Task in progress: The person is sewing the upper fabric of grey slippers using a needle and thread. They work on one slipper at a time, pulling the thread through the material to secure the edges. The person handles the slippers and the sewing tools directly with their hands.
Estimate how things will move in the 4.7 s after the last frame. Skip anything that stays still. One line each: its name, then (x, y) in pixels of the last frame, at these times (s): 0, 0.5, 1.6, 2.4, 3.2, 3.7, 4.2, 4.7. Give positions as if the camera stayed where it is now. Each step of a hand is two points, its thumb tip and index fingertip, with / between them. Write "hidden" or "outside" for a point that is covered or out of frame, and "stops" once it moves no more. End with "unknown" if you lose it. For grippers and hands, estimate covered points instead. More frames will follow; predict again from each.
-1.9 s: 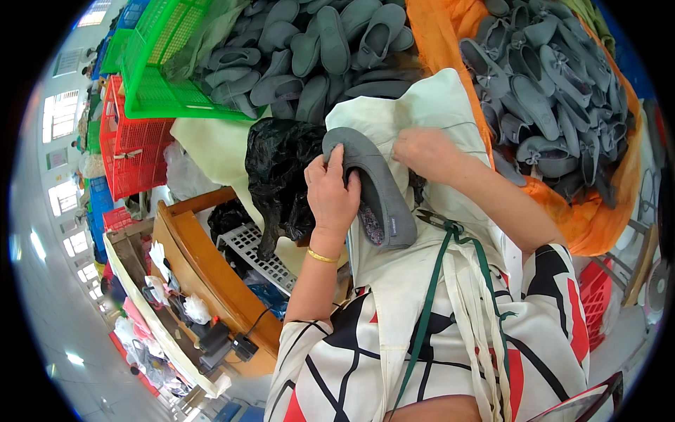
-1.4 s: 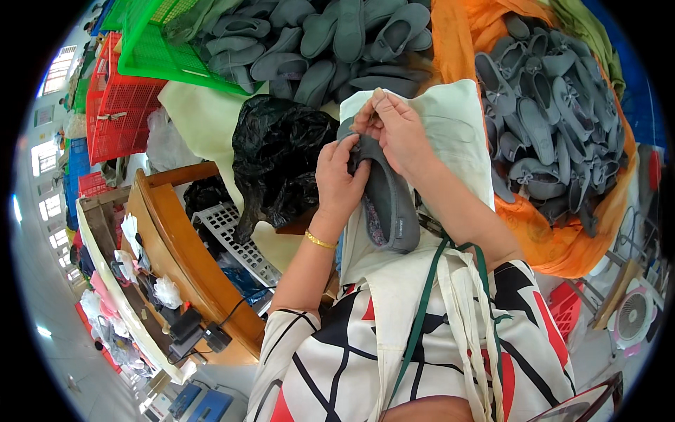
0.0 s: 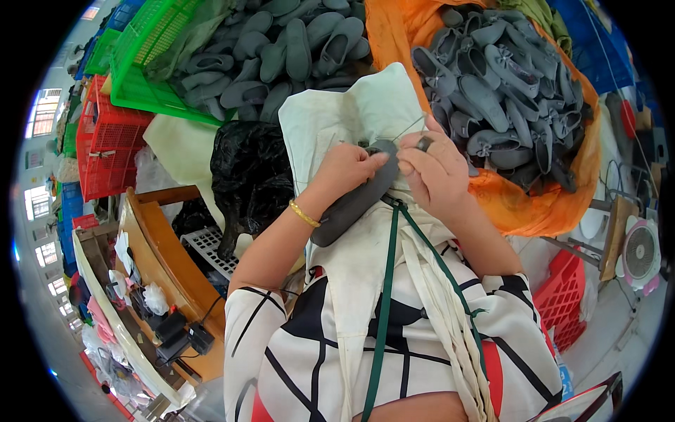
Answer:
sewing needle with thread: (397, 154) (526, 185) (354, 157) (595, 198) (602, 198) (383, 177) (360, 161) (361, 156)
left hand: (379, 164)/(365, 175) (370, 165)/(366, 170) (357, 161)/(357, 165) (360, 165)/(357, 164) (361, 162)/(359, 157) (368, 172)/(363, 181) (353, 163)/(350, 169) (354, 161)/(354, 165)
right hand: (404, 157)/(406, 150) (533, 187)/(534, 182) (364, 161)/(364, 156) (595, 195)/(591, 193) (604, 206)/(608, 204) (388, 182)/(391, 176) (373, 164)/(371, 159) (372, 160)/(370, 157)

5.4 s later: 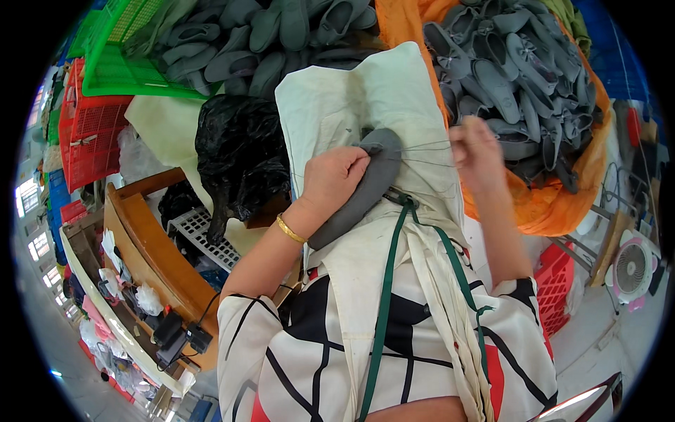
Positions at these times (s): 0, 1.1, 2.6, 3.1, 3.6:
sewing needle with thread: (451, 135) (638, 183) hidden hidden hidden
thread snips on green strap: (398, 196) (398, 196) (413, 190) (386, 152) (385, 149)
left hand: (363, 162)/(361, 157) (363, 154)/(359, 155) (362, 142)/(362, 144) stops
right hand: (467, 125)/(465, 128) (644, 186)/(639, 184) (422, 196)/(421, 185) (385, 160)/(397, 152) (382, 156)/(395, 150)

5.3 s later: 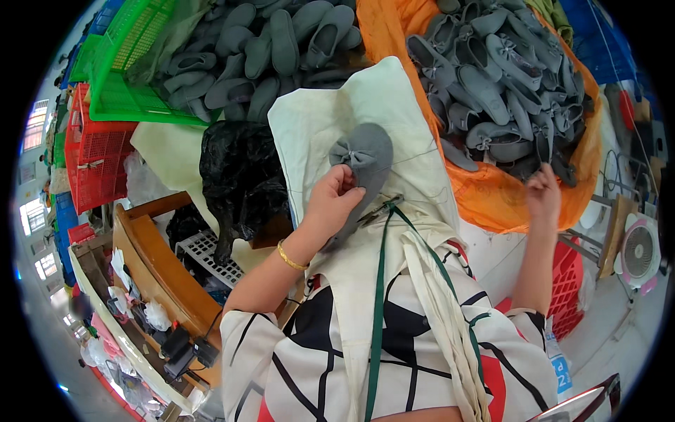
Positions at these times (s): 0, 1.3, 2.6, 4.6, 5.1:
grey slipper: (361, 174) (348, 197) (515, 132) stops
grey fabric bow: hidden hidden (360, 161) (338, 167) (337, 168)
left hand: (361, 191)/(360, 179) (358, 218)/(363, 204) (353, 174)/(351, 165) (343, 167)/(343, 163) (347, 168)/(345, 166)
right hand: (546, 168)/(546, 173) (386, 191)/(392, 191) (376, 157)/(384, 158) unknown

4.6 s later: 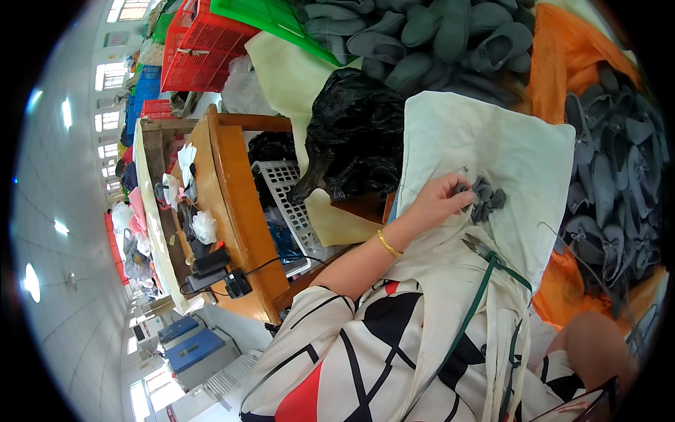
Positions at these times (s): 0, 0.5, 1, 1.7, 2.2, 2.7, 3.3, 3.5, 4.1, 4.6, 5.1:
sewing needle with thread: hidden hidden hidden hidden (484, 231) (481, 234) (482, 239) (481, 230) (474, 235) (649, 268) (587, 221)
grey fabric bow: (464, 193) (464, 193) (464, 193) (468, 203) (479, 238) (478, 245) (476, 244) (475, 245) (461, 232) (452, 193) (467, 179)
left hand: (469, 197)/(471, 191) (473, 200)/(470, 195) (475, 201)/(473, 197) (465, 209)/(469, 195) (464, 234)/(476, 223) (467, 241)/(477, 230) (471, 249)/(477, 238) (470, 251)/(475, 240) (471, 241)/(472, 231) (441, 194)/(445, 187) (455, 182)/(457, 174)

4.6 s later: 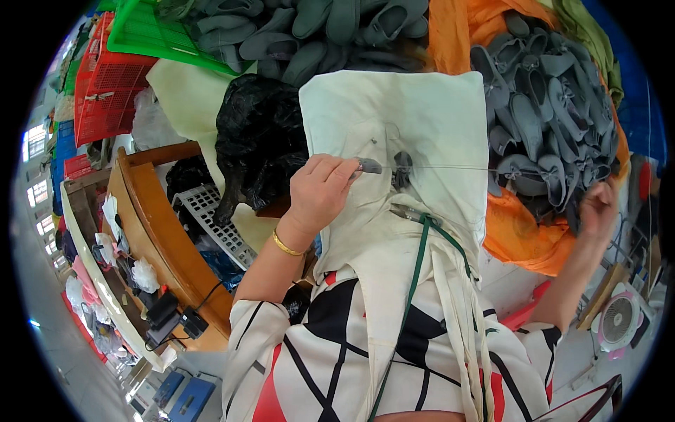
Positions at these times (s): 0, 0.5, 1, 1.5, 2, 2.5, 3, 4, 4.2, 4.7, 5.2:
grey slipper: hidden (376, 71) (376, 71) (376, 71) (385, 82) (312, 62) (357, 140) stops
sewing needle with thread: (601, 185) (518, 158) (453, 117) (456, 120) hidden hidden hidden (409, 143) (394, 145) (383, 138) (385, 142)
grey fabric bow: (365, 167) (376, 149) (394, 152) (446, 119) (440, 120) (438, 90) (412, 107) (376, 166) stops
left hand: (354, 171)/(356, 163) (365, 155)/(364, 147) (387, 157)/(385, 148) (387, 80)/(390, 82) (357, 91)/(357, 80) (320, 84)/(333, 78) (369, 170)/(354, 159) (371, 135)/(371, 137) (371, 134)/(370, 133) (371, 137)/(368, 135) (372, 140)/(371, 136)
right hand: (613, 187)/(612, 197) (526, 164)/(529, 153) (452, 126)/(453, 121) (452, 130)/(456, 117) (447, 128)/(450, 109) (450, 103)/(447, 96) (428, 120)/(420, 117) (411, 153)/(406, 149) (400, 151)/(397, 150) (399, 150)/(395, 147) (393, 148)/(392, 147)

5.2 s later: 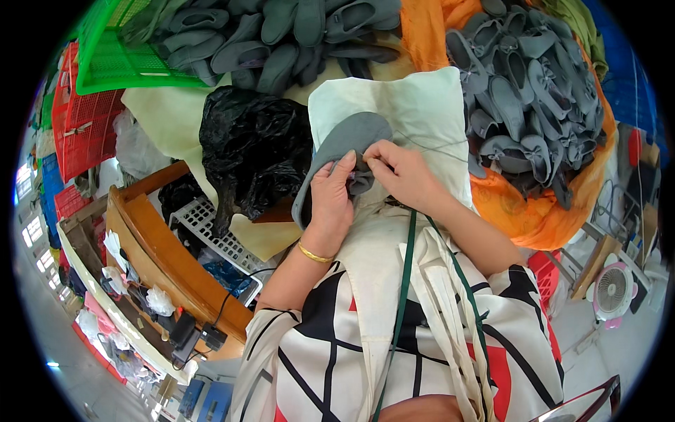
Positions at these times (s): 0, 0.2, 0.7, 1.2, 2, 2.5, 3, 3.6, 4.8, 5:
grey slipper: (337, 156) (337, 156) (332, 159) (329, 166) (393, 158) (400, 161) (391, 151) (391, 166) (386, 158) (385, 159)
sewing needle with thread: (364, 157) (363, 157) (357, 148) (360, 134) (493, 146) (423, 196) (420, 196) (464, 202) (393, 205) (402, 179)
grey fabric bow: (360, 180) (359, 180) (363, 183) (368, 184) (386, 179) (398, 176) (406, 169) (392, 184) (384, 191) (382, 189)
left hand: (351, 156)/(349, 151) (349, 155)/(348, 154) (356, 157)/(360, 152) (356, 158)/(363, 154) (406, 182)/(390, 174) (405, 190)/(385, 175) (415, 176)/(394, 159) (387, 177)/(391, 170) (377, 188)/(383, 187) (376, 187)/(382, 189)
right hand: (372, 162)/(371, 160) (373, 163)/(371, 157) (366, 149)/(367, 144) (366, 127)/(366, 134) (506, 145)/(502, 136) (425, 206)/(430, 194) (420, 209)/(430, 205) (463, 205)/(466, 205) (405, 208)/(401, 203) (408, 188)/(405, 184)

